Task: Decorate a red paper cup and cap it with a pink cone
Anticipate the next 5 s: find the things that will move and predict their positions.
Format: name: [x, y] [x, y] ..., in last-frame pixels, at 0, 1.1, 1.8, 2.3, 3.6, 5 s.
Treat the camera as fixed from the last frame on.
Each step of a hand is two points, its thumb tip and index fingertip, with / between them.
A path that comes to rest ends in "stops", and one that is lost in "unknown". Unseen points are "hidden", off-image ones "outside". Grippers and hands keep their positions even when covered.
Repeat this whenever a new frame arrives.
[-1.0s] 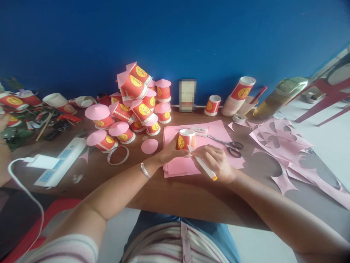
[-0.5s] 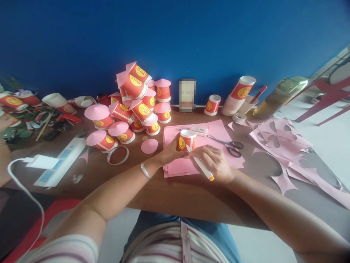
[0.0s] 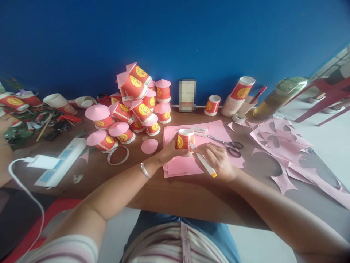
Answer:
white craft knife with orange end: [205, 164] [210, 161] [203, 151] [200, 155] [192, 154] [202, 165]
left hand: [191, 152]/[190, 138] [189, 150]/[188, 142] [184, 144]/[188, 134] [183, 140]/[186, 131] [186, 144]/[187, 143] [194, 155]/[192, 138]
right hand: [197, 154]/[191, 153] [200, 151]/[194, 149] [199, 148]/[193, 141] [197, 149]/[191, 143] [192, 156]/[186, 156] [196, 157]/[188, 154]

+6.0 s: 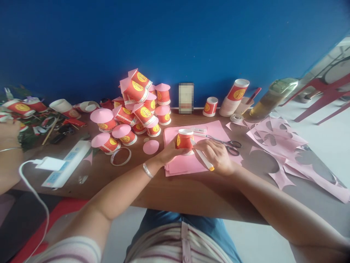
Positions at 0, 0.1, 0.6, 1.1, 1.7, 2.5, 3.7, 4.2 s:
white craft knife with orange end: [204, 159] [204, 158] [206, 156] [205, 159] [200, 165] [198, 162] [199, 161] [200, 160]
right hand: [200, 151]/[192, 150] [201, 150]/[193, 149] [203, 148]/[194, 148] [200, 151]/[194, 153] [195, 155]/[190, 156] [194, 155]/[188, 154] [197, 155]/[188, 153] [198, 154]/[188, 151]

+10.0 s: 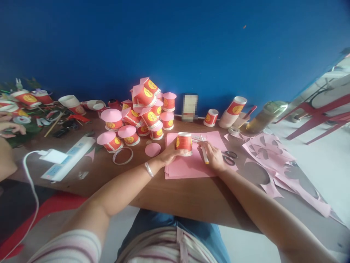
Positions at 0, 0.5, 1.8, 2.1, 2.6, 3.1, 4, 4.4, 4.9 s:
red paper cup with yellow emblem: [184, 143] [181, 141] [179, 137] [180, 136] [180, 138] stops
white craft knife with orange end: [205, 153] [206, 150] [196, 147] [195, 147] [196, 147] [203, 144] [204, 139] [203, 139] [206, 139]
left hand: [189, 151]/[190, 144] [186, 147]/[185, 140] [182, 141]/[183, 135] [179, 139]/[182, 134] [184, 144]/[185, 136] stops
right hand: [201, 149]/[197, 144] [200, 145]/[198, 141] [190, 143]/[189, 138] [189, 145]/[188, 138] [189, 143]/[189, 137] [194, 138]/[192, 137] [201, 133]/[198, 137] [199, 134]/[198, 136] [201, 133]/[201, 139]

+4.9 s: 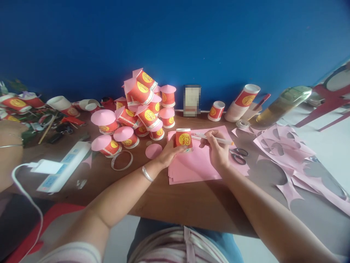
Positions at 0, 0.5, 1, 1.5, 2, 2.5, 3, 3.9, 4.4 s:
white craft knife with orange end: [213, 139] [210, 137] [211, 148] [210, 157] [209, 157] [208, 156] [208, 156] [208, 159] [207, 159]
right hand: [207, 132]/[207, 138] [199, 133]/[202, 136] [200, 142]/[201, 142] [197, 149]/[194, 149] [197, 148]/[195, 149] [196, 147]/[194, 149] [198, 146]/[196, 148] [196, 148]/[194, 150] [196, 149]/[192, 151]

